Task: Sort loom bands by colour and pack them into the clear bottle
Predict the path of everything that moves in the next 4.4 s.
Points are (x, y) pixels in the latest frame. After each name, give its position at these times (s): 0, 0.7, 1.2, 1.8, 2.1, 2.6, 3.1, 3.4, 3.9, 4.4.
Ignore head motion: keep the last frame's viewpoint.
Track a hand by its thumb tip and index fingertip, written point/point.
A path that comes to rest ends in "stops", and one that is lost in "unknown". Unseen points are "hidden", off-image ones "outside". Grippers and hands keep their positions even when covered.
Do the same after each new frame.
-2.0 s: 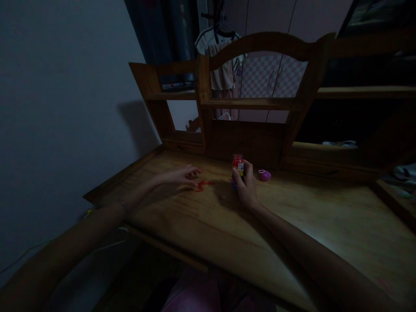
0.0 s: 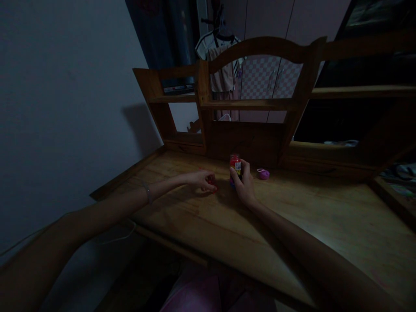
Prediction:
clear bottle of loom bands: (235, 169) (235, 169) (224, 173) stops
bunch of red loom bands: (212, 183) (211, 184) (212, 158) (218, 163) (220, 162) (221, 162) (221, 164) (221, 165) hidden hidden
left hand: (216, 191)/(214, 186) (208, 190)/(212, 187) (212, 161)/(213, 159) (218, 165)/(220, 159) (219, 162)/(221, 158) (221, 162)/(223, 158) (223, 164)/(221, 160) (221, 163)/(221, 163) (218, 158)/(219, 157) (225, 158)/(223, 165)
right hand: (234, 169)/(238, 161) (234, 169)/(238, 161) (223, 179)/(225, 167) (223, 179)/(225, 166) (223, 178)/(226, 164) stops

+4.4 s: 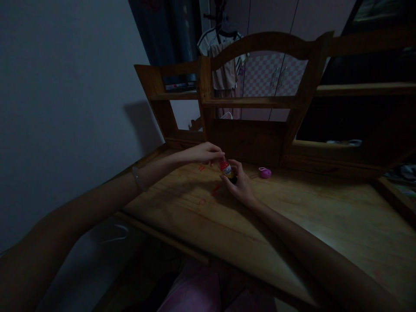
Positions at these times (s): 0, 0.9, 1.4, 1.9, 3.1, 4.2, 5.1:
left hand: (226, 156)/(224, 163) (217, 197)/(220, 188) (215, 191)/(215, 193) (209, 183)/(211, 182) (218, 163)/(221, 162) (216, 162)/(222, 165) (209, 158)/(220, 158)

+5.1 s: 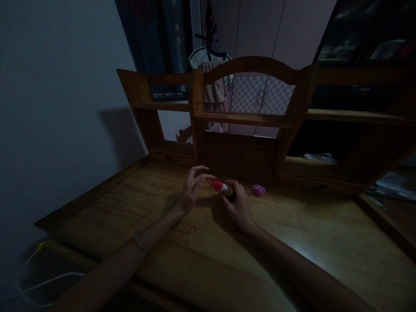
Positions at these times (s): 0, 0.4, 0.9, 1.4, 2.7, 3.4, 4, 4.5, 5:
left hand: (203, 178)/(215, 178) (207, 180)/(219, 182) (201, 177)/(210, 179) (194, 171)/(194, 172) (210, 181)/(216, 178) (213, 183)/(215, 181) (208, 182)/(213, 185) (205, 182)/(213, 185) (201, 178)/(210, 179)

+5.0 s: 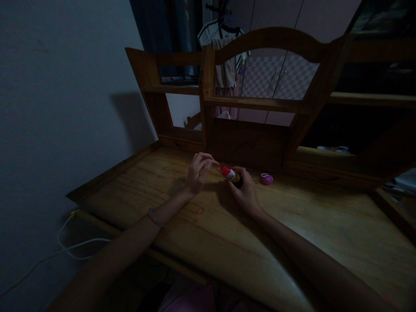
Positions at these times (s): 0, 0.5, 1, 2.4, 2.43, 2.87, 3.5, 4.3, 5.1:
left hand: (210, 162)/(219, 164) (212, 165)/(222, 169) (216, 168)/(224, 170) (220, 167)/(222, 165) (220, 167)/(222, 166) (219, 167)/(222, 164) (220, 168)/(223, 164) (215, 168)/(222, 162) (219, 166)/(220, 161)

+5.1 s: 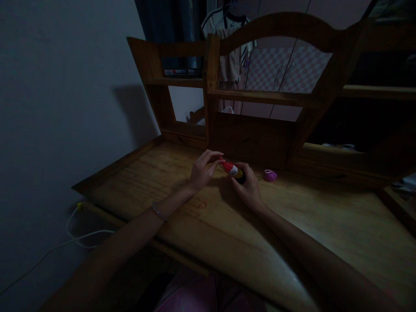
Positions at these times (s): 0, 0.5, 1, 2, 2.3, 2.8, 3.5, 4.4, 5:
clear bottle of loom bands: (233, 171) (234, 171) (237, 170) (239, 169) (238, 169) (237, 171) (241, 168) (239, 169) (238, 169)
left hand: (222, 161)/(224, 156) (226, 165)/(226, 163) (221, 164)/(230, 163) (222, 162)/(230, 164) (224, 165)/(231, 165) (225, 164)/(232, 164) (219, 169)/(221, 168) (224, 150)/(225, 151) (228, 160)/(230, 160)

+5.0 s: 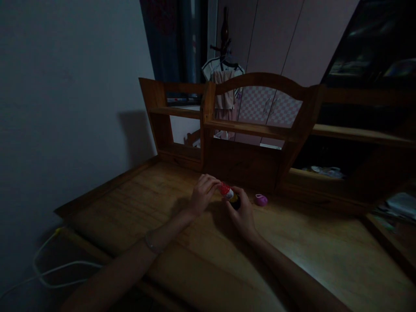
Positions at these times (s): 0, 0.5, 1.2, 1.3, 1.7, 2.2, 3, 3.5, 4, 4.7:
left hand: (220, 185)/(222, 185) (219, 185)/(222, 185) (222, 190)/(225, 189) (222, 190)/(225, 188) (223, 189)/(222, 186) (217, 187)/(225, 186) (208, 182)/(219, 185) (216, 188)/(226, 188) (213, 185)/(223, 187) (211, 186)/(224, 185)

